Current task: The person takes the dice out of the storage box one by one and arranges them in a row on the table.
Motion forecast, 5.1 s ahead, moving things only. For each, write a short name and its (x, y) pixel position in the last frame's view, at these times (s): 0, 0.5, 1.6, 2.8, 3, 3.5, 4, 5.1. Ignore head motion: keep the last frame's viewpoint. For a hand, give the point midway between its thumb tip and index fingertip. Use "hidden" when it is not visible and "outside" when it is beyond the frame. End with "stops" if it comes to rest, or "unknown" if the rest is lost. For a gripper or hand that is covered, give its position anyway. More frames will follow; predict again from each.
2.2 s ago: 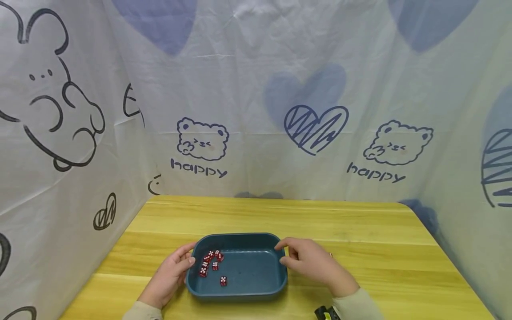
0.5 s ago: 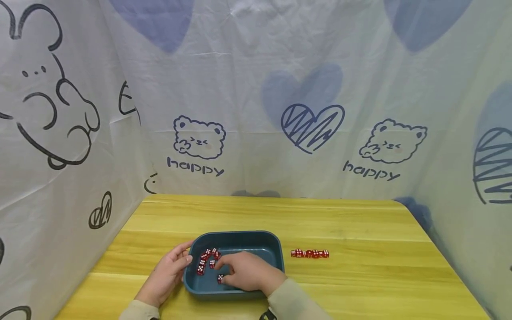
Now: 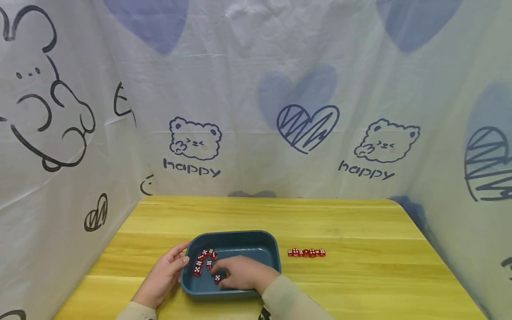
red die with white pips: (218, 279) (220, 283) (233, 257) (286, 239) (298, 238) (321, 236) (330, 243) (327, 251)
right hand: (215, 275) (219, 279) (229, 252) (279, 237) (290, 235) (313, 232) (321, 238) (317, 248)

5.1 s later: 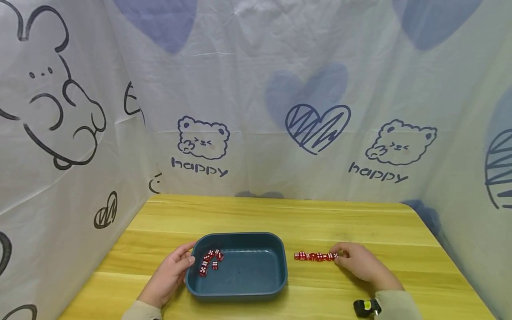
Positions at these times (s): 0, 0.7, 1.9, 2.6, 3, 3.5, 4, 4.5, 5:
right hand: (325, 251) (324, 247) (295, 242) (249, 245) (226, 249) (219, 241) (221, 244) (222, 252) (224, 255)

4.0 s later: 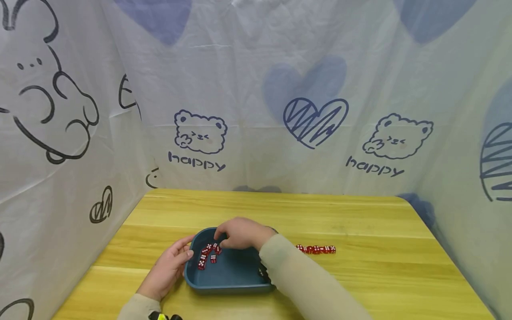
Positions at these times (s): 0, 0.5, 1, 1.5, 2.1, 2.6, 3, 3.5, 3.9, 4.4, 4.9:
red die with white pips: (218, 251) (220, 251) (220, 252) (222, 247) (233, 232) (251, 225) (271, 225) (300, 229) (325, 234) (336, 243) (339, 246)
right hand: (218, 239) (220, 247) (221, 250) (222, 242) (232, 230) (249, 222) (269, 221) (294, 225) (319, 230) (328, 238) (331, 242)

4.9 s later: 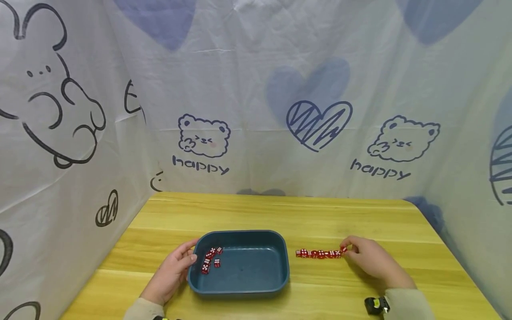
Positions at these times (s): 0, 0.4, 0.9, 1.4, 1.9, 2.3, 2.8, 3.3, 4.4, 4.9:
right hand: (336, 246) (335, 248) (334, 249) (334, 248) (327, 242) (322, 240) (302, 247) (278, 251) (240, 242) (231, 241)

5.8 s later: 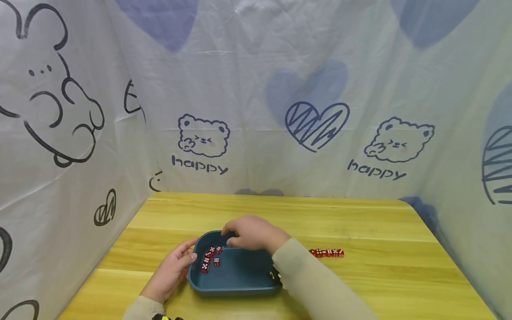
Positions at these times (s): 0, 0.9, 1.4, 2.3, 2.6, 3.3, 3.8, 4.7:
red die with white pips: (219, 250) (220, 250) (225, 256) (228, 244) (232, 238) (246, 234) (262, 233) (315, 236)
right hand: (225, 236) (222, 250) (225, 255) (227, 240) (231, 234) (245, 231) (259, 229) (310, 231)

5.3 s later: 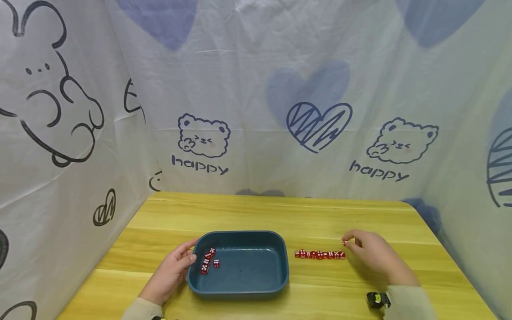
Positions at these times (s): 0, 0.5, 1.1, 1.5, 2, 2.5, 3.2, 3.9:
red die with white pips: (346, 243) (348, 253) (348, 255) hidden hidden hidden hidden (347, 257)
right hand: (337, 237) (339, 247) (339, 251) (336, 246) (319, 241) (303, 242) (284, 236) (257, 230)

